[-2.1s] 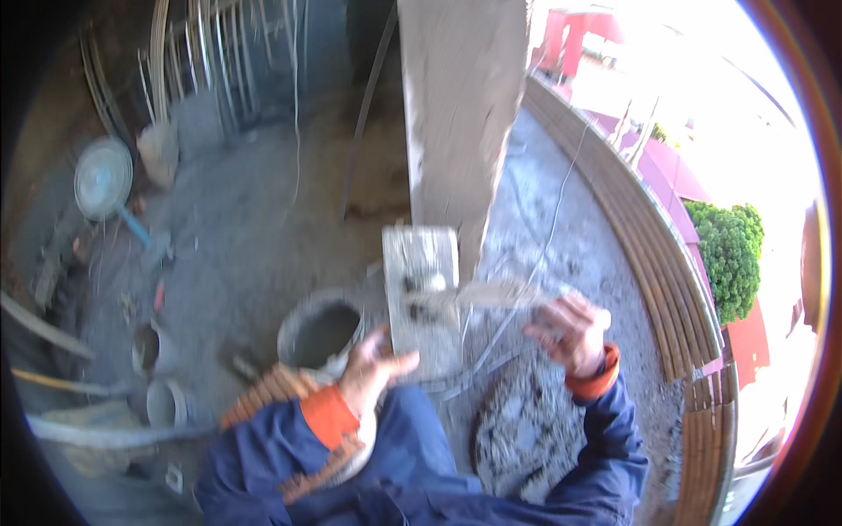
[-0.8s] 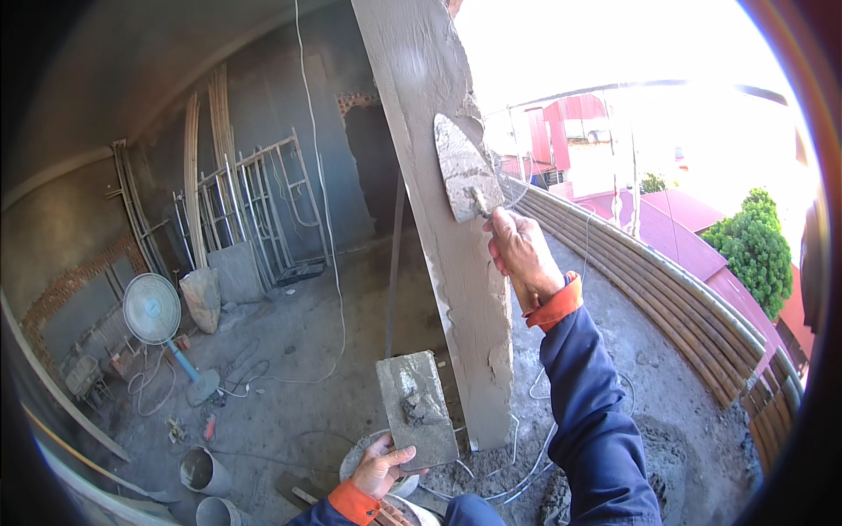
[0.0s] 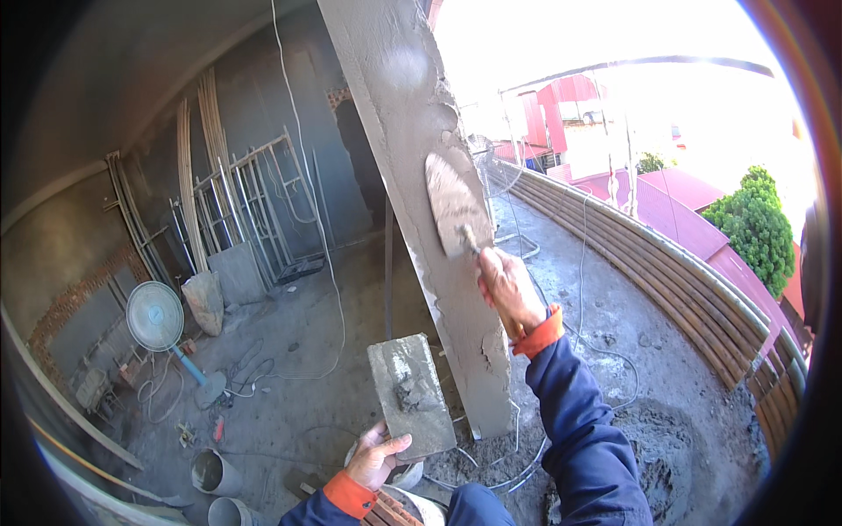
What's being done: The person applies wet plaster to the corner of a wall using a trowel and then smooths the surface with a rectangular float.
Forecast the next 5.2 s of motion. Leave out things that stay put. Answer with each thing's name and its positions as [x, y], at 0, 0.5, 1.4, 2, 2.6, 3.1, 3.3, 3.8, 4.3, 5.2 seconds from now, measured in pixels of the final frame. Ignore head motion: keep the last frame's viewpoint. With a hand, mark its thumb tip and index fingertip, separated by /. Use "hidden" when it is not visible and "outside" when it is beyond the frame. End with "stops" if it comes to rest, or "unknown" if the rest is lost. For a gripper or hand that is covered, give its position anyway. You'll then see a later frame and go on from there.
pointed trowel with wooden handle: [462, 224] [493, 360] [452, 273] [420, 277] [458, 351] [583, 420] [564, 413] [378, 390] [374, 393] [332, 396]
rectangular plastering float: [410, 397] [424, 378] [395, 402] [385, 405] [398, 405] [512, 443] [512, 434] [418, 421] [465, 349] [446, 264]
left hand: [408, 437]/[410, 416] [426, 415]/[427, 399] [396, 441]/[394, 418] [387, 442]/[383, 421] [399, 437]/[398, 421] [499, 470]/[502, 456] [487, 463]/[494, 457] [402, 456]/[415, 437] [364, 442]/[390, 436] [330, 438]/[354, 433]
right hand: [484, 253]/[482, 275] [506, 396]/[513, 377] [472, 298]/[465, 316] [441, 299]/[438, 319] [479, 372]/[474, 385] [575, 448]/[577, 452] [552, 438]/[542, 444] [467, 443]/[436, 422] [437, 386]/[471, 356] [430, 294]/[442, 266]

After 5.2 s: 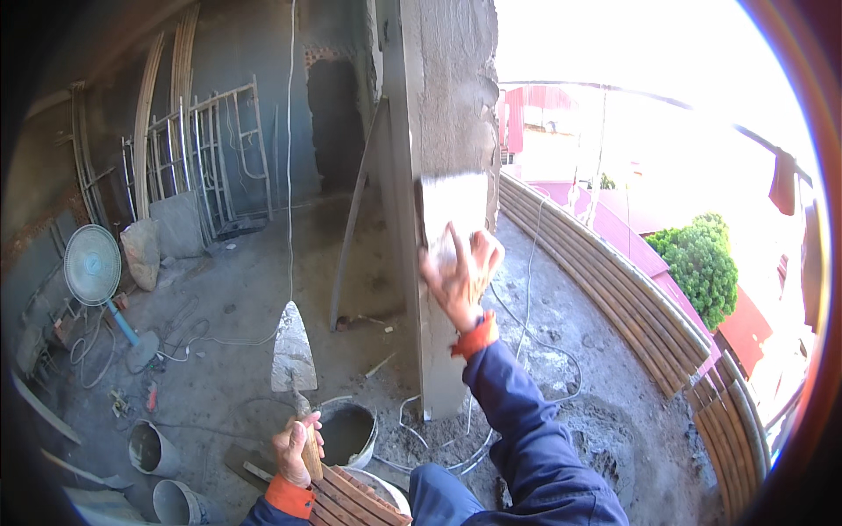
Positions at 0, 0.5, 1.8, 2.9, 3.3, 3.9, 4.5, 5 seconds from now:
pointed trowel with wooden handle: [293, 371] [282, 371] [277, 372] [278, 374] [279, 375] [268, 378] [274, 376] [275, 378]
rectangular plastering float: [454, 224] [481, 110] [432, 5] [472, 25] [410, 79] [431, 149] [499, 217] [489, 277]
left hand: [294, 425]/[318, 417] [287, 419]/[309, 415] [287, 415]/[304, 413] [285, 416]/[304, 414] [284, 416]/[302, 414] [266, 417]/[289, 414] stops
right hand: [428, 255]/[451, 225] [442, 135]/[472, 105] [413, 29]/outside [446, 19]/[472, 6] [390, 121]/[412, 84] [406, 176]/[436, 149] [468, 230]/[503, 216] [455, 296]/[490, 283]

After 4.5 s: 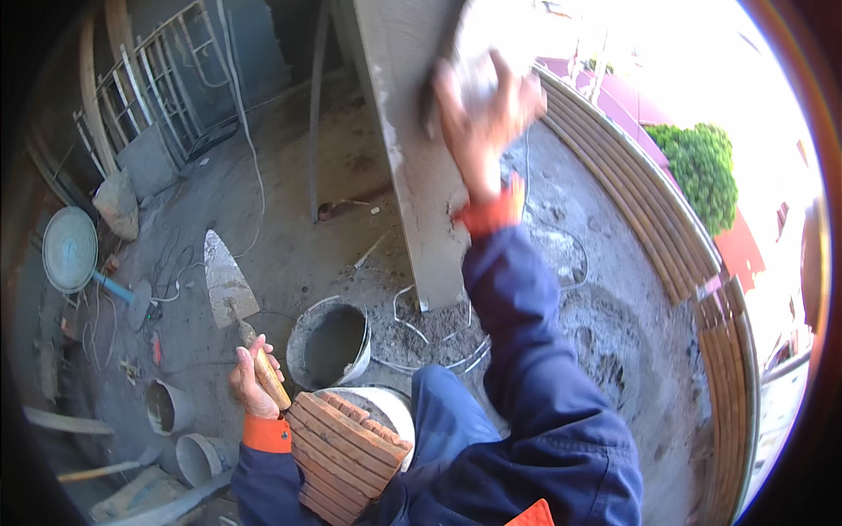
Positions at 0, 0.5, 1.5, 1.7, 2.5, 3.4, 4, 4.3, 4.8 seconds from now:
pointed trowel with wooden handle: [233, 302] [235, 304] [233, 304] [243, 296] [250, 297] [249, 298] [224, 312] [227, 309] [219, 310]
rectangular plastering float: [487, 59] [479, 142] [389, 179] [441, 280] [432, 300] [450, 248] [370, 294] [332, 338] [339, 323]
left hand: [235, 351]/[262, 339] [233, 348]/[260, 336] [220, 350]/[253, 335] [230, 343]/[259, 329] [230, 340]/[263, 329] [251, 345]/[276, 336] [228, 341]/[253, 330] [240, 347]/[265, 336] [222, 346]/[248, 335]
right hand: [442, 77]/[492, 57] [435, 167]/[481, 149] [356, 206]/[401, 180] [428, 276]/[457, 284] [427, 293]/[447, 305] [424, 267]/[457, 252] [381, 315]/[372, 301] [323, 346]/[319, 339] [347, 342]/[329, 323]

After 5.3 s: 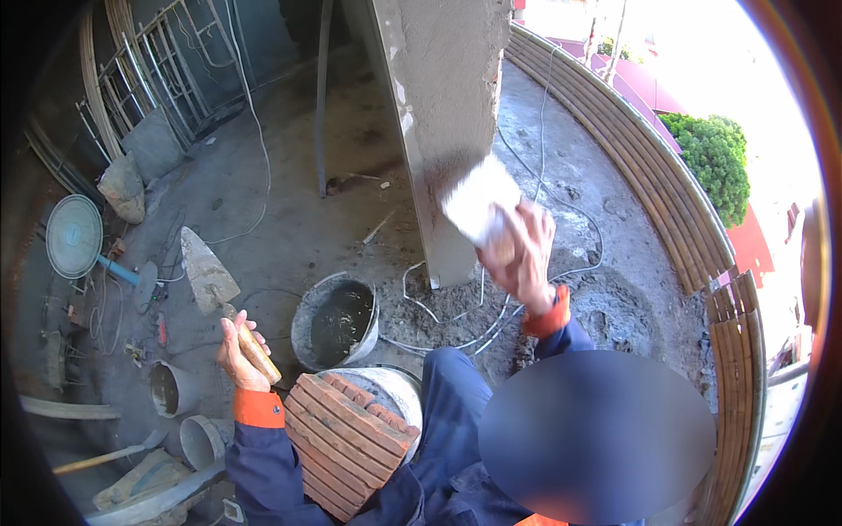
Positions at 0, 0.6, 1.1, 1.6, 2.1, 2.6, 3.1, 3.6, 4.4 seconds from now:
rectangular plastering float: [485, 206] [445, 223] [428, 168] [428, 182] [491, 30] [443, 148] [443, 104] [568, 195] hidden
right hand: [490, 246]/[502, 205] [439, 243]/[452, 217] [426, 200]/[430, 173] [427, 212]/[431, 188] [454, 73]/[496, 36] [433, 187]/[447, 156] [422, 158]/[444, 121] [558, 234]/[579, 191] [400, 89]/[440, 43]

